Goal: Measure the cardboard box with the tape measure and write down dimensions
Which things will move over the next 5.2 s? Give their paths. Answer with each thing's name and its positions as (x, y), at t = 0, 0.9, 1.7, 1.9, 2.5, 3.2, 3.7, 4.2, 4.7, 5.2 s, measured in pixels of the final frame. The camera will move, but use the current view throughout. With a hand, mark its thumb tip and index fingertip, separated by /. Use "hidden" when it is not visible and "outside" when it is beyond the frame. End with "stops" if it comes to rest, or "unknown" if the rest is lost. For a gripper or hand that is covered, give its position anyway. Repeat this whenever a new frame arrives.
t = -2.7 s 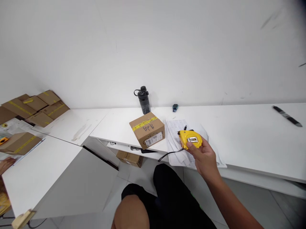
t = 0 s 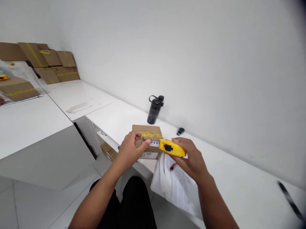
yellow tape measure: (173, 148) (171, 187) (183, 160) (181, 156) (180, 157) (180, 157) (180, 157) (180, 156) (178, 160) (159, 175)
red and black pen: (174, 166) (174, 166) (208, 189) (212, 189) (212, 189) (212, 189) (213, 191) (214, 190) (209, 191) (173, 174)
left hand: (147, 140)/(142, 138) (166, 177)/(164, 183) (185, 168)/(185, 154) (181, 164)/(178, 151) (181, 165)/(178, 151) (181, 165)/(177, 152) (181, 165)/(177, 151) (181, 165)/(177, 151) (179, 171)/(178, 157) (142, 169)/(160, 169)
right hand: (170, 152)/(173, 142) (189, 161)/(183, 151) (198, 178)/(192, 174) (200, 175)/(192, 179) (195, 175)/(193, 184) (196, 175)/(194, 184) (197, 176)/(195, 186) (197, 176)/(196, 187) (195, 177)/(190, 177) (170, 185)/(175, 161)

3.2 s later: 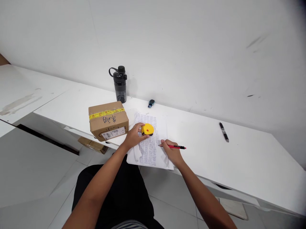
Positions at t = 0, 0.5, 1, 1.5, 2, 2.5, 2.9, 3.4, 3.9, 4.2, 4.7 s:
yellow tape measure: (148, 130) (147, 129) (147, 129) (146, 133) (119, 156) (100, 163) (120, 111) (125, 108) stops
red and black pen: (173, 147) (173, 148) (174, 147) (171, 149) (138, 144) stops
left hand: (149, 136)/(145, 126) (149, 137)/(145, 125) (149, 137)/(145, 125) (148, 142)/(146, 131) (95, 157)/(122, 149) (77, 162)/(94, 159) (72, 124)/(72, 132) (88, 119)/(87, 124) stops
right hand: (161, 140)/(161, 148) (162, 141)/(162, 149) (162, 141)/(163, 149) (160, 142)/(158, 143) (136, 159)/(137, 135) (95, 177)/(98, 156) (122, 116)/(123, 107) (127, 113)/(129, 101) (128, 114)/(131, 102) stops

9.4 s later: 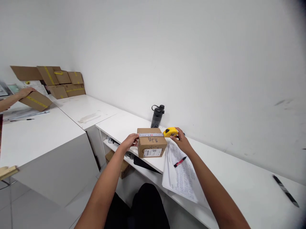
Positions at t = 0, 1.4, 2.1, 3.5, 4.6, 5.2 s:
yellow tape measure: (171, 132) (163, 161) (152, 153) (184, 156) (179, 143) (167, 133)
left hand: (140, 134)/(138, 138) (146, 120)/(143, 124) (154, 123)/(152, 120) (142, 152)/(134, 136) (139, 138)/(133, 141) (142, 133)/(136, 135)
right hand: (171, 136)/(174, 127) (160, 164)/(163, 150) (151, 154)/(157, 139) (179, 155)/(185, 150) (177, 150)/(176, 137) (166, 137)/(167, 126)

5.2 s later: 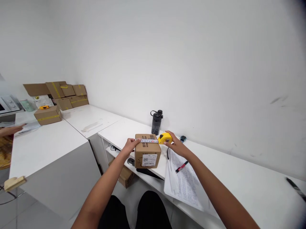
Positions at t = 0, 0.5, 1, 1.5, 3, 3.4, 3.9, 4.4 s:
yellow tape measure: (165, 138) (176, 203) (186, 198) (212, 219) outside stops
red and black pen: (182, 167) (182, 167) (182, 167) (190, 171) (219, 183) stops
left hand: (141, 139)/(136, 141) (152, 187)/(147, 186) (199, 211)/(191, 193) outside/(210, 216) outside/(209, 221) outside/(209, 219) outside/(210, 220) outside/(210, 222)
right hand: (165, 142)/(165, 131) (176, 208)/(179, 200) (199, 179)/(191, 172) (200, 168)/(197, 167) (204, 173)/(210, 185) (205, 173)/(211, 185) stops

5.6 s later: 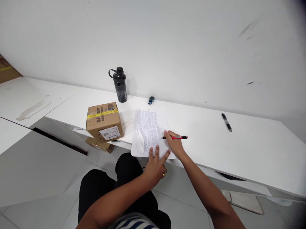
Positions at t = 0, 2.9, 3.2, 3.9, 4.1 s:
yellow tape measure: (164, 172) (119, 112) (123, 108) (120, 110) (120, 109)
red and black pen: (175, 138) (157, 140) (157, 140) (157, 140) hidden
left hand: (166, 175)/(165, 165) (62, 129)/(69, 134) (78, 119)/(80, 126) (85, 121)/(84, 131) (82, 119)/(78, 128)
right hand: (165, 131)/(165, 139) (118, 117)/(126, 103) (121, 109)/(124, 101) (121, 112)/(123, 104) (119, 111)/(124, 105)

